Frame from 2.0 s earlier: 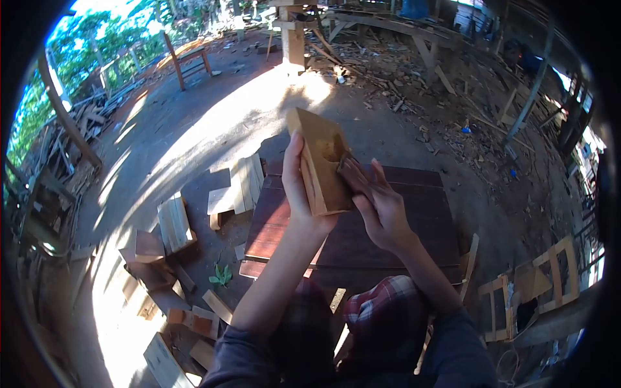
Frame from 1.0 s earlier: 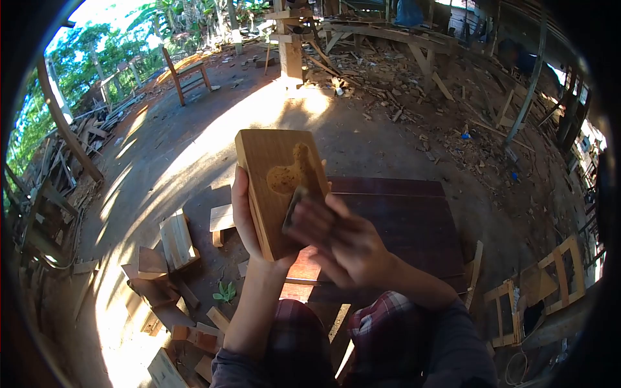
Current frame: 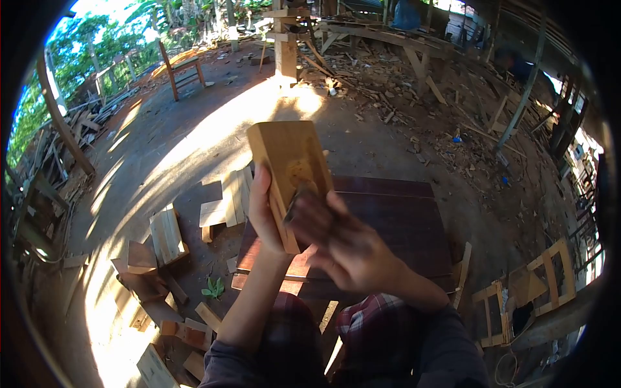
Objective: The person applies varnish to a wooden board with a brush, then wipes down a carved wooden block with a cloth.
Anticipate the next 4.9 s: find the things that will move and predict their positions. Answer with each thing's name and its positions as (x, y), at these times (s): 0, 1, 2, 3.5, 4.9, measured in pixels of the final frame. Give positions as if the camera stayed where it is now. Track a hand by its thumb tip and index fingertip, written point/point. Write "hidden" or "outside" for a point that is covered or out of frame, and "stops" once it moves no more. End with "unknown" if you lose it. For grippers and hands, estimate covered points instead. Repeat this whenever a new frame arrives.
carved wooden block: (290, 179) (291, 181) (294, 186) (331, 208) (327, 224)
folded reddish sandpaper: (307, 214) (307, 199) (310, 209) (336, 197) (358, 174)
left hand: (253, 166)/(295, 142) (261, 162)/(293, 150) (261, 164)/(295, 152) (302, 166)/(341, 165) (322, 182)/(348, 189)
right hand: (312, 246)/(294, 214) (315, 227)/(297, 195) (321, 228)/(304, 201) (327, 238)/(313, 211) (351, 199)/(341, 175)

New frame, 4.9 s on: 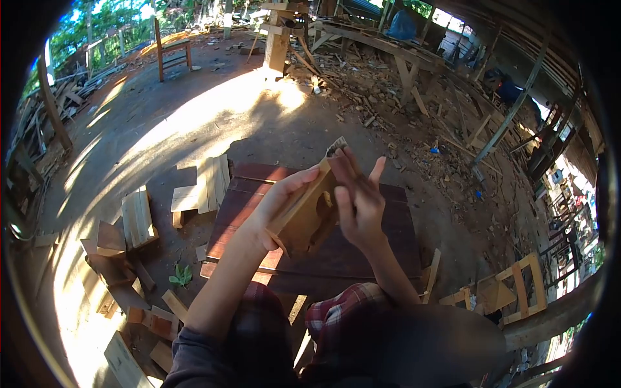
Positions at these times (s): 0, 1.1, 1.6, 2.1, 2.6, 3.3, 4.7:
carved wooden block: (309, 211) (308, 198) (299, 187) (301, 152) (304, 143) (285, 145) (290, 156)
folded reddish sandpaper: (344, 165) (345, 164) (315, 175) (318, 173) (331, 175) (321, 181) (315, 179)
left hand: (308, 169)/(333, 178) (297, 155)/(329, 165) (288, 153)/(316, 156) (293, 159)/(290, 133) (307, 170)/(283, 130) (282, 159)/(267, 128) (272, 155)/(265, 130)
right hand: (335, 188)/(328, 164) (335, 185)/(331, 160) (314, 197)/(307, 167) (321, 191)/(314, 163) (331, 186)/(321, 163) (321, 197)/(312, 175) (311, 202)/(306, 173)

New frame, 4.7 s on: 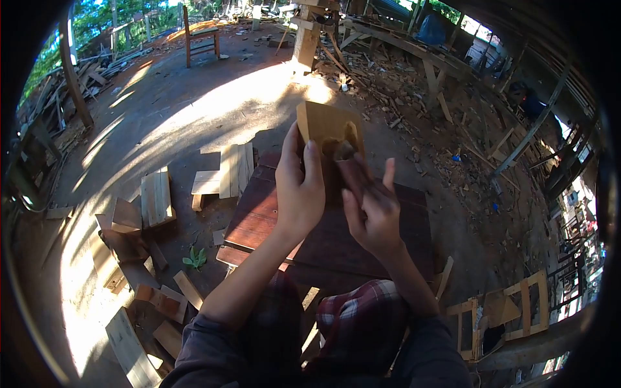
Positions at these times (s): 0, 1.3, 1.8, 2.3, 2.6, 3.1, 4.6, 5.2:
carved wooden block: (330, 145) (331, 143) (340, 147) (339, 159) (349, 180) (344, 175) (195, 274) (200, 313)
folded reddish sandpaper: (351, 170) (341, 168) (366, 158) (374, 166) (379, 172) (363, 180) (382, 171) (381, 174)
left hand: (313, 142)/(306, 118) (304, 135)/(303, 119) (308, 137)/(302, 114) (310, 151)/(328, 152) (340, 166)/(349, 178) (333, 166)/(345, 179) (186, 278)/(184, 281) (192, 317)/(191, 324)
right hand: (345, 192)/(343, 163) (342, 192)/(340, 164) (356, 194)/(353, 172) (372, 185)/(371, 160) (373, 196)/(368, 170) (364, 204)/(354, 177) (384, 178)/(384, 174) (381, 180)/(381, 176)

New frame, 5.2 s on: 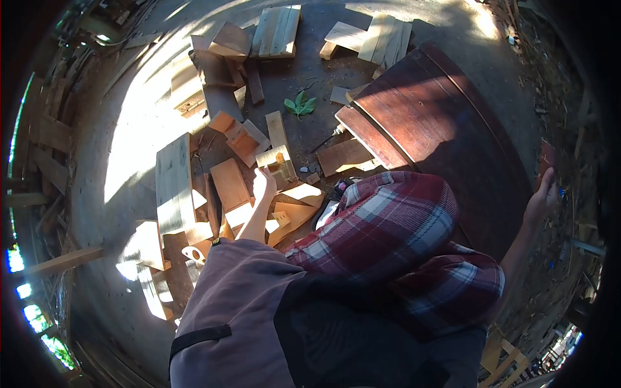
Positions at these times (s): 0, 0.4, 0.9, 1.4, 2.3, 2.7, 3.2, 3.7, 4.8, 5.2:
carved wooden block: (278, 165) (277, 168) (278, 167) (316, 112) (460, 112) (517, 156) (539, 167) (507, 149) (509, 162) (507, 155)
folded reddish sandpaper: (546, 160) (548, 158) (543, 156) (534, 155) (463, 190) stops
paintbrush with orange handle: hidden hidden hidden hidden hidden hidden (436, 285) (429, 284) (438, 287) (538, 303)
left hand: (267, 166)/(261, 172) (265, 158)/(248, 144) (277, 171)/(260, 170) (302, 135)/(287, 109) (449, 105)/(451, 119) (512, 145)/(505, 158) (530, 161)/(527, 172) (508, 119)/(520, 150) (517, 128)/(524, 152) (515, 125)/(528, 149)
right hand: (552, 169)/(547, 162) (552, 172)/(550, 165) (549, 167)/(546, 162) (541, 165)/(543, 162) (487, 256)/(491, 254) (442, 317)/(441, 317) (437, 296)/(432, 300) (436, 278)/(446, 279) (433, 293)/(438, 291) (540, 341)/(543, 312)

